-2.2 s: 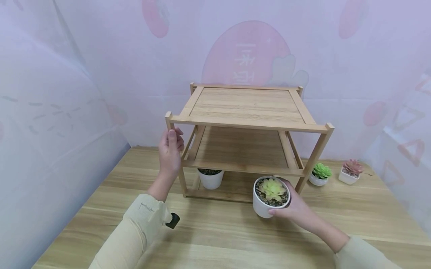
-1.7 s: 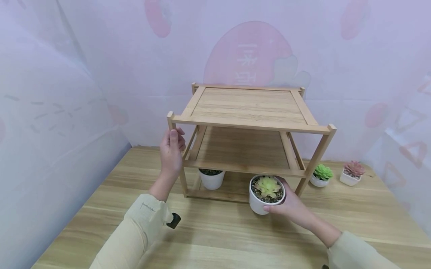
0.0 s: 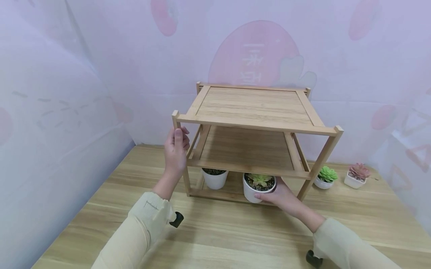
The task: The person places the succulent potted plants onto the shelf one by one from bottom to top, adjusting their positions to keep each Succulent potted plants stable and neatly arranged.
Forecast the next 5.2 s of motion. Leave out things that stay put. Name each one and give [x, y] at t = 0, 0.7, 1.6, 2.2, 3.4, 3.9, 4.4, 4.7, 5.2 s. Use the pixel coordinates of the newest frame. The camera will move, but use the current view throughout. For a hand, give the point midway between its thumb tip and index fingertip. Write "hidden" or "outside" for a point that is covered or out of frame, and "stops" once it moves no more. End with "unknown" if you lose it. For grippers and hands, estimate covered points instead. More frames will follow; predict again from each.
yellow-green succulent in round white pot: [259, 187] [253, 182] [245, 181] stops
right hand: [253, 180] [246, 176] [239, 172] [238, 174] [240, 174] [245, 178] [252, 179] [256, 182] [261, 190]

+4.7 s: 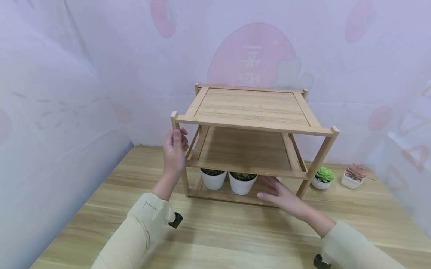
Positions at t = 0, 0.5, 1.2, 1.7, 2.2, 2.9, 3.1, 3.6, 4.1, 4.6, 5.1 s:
right hand: [254, 182] [259, 190] [273, 200] [287, 200] [302, 200] [317, 198] [322, 196] [334, 193] [348, 187] [364, 182] [364, 182]

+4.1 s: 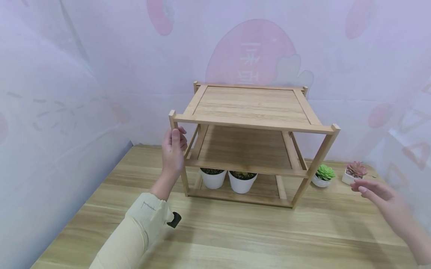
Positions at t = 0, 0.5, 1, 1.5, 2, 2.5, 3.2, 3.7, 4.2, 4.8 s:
right hand: [349, 185] [365, 180] [365, 180] [366, 181] [359, 180] [359, 179] [353, 177] [344, 176] unknown

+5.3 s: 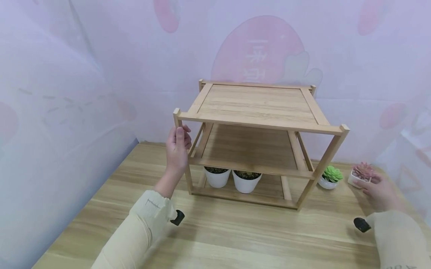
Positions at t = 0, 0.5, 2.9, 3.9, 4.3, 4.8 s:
pink succulent in square white pot: [361, 176] [360, 176] hidden [363, 185] stops

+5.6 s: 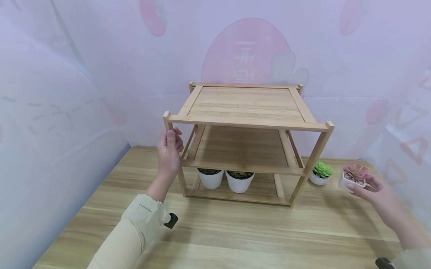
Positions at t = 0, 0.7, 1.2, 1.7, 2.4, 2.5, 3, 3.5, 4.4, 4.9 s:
pink succulent in square white pot: [354, 179] [350, 179] [345, 180] [340, 184] [332, 187] [330, 188] [321, 191] [308, 191] [286, 188] [278, 186]
right hand: [343, 178] [340, 178] [337, 182] [332, 187] [325, 193] [323, 193] [314, 193] [300, 191] [278, 191] [272, 184]

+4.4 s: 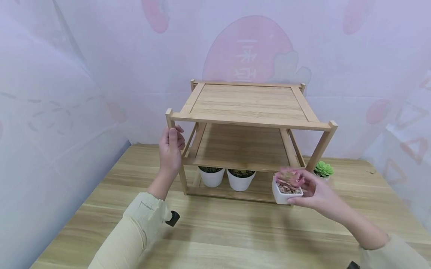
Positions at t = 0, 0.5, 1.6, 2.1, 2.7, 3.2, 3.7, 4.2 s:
pink succulent in square white pot: [288, 187] [279, 185] [250, 170] [242, 165] [236, 152] [230, 146] [220, 143] [212, 141]
right hand: [280, 190] [273, 183] [245, 172] [238, 165] [231, 153] [225, 146] [216, 142] [208, 140]

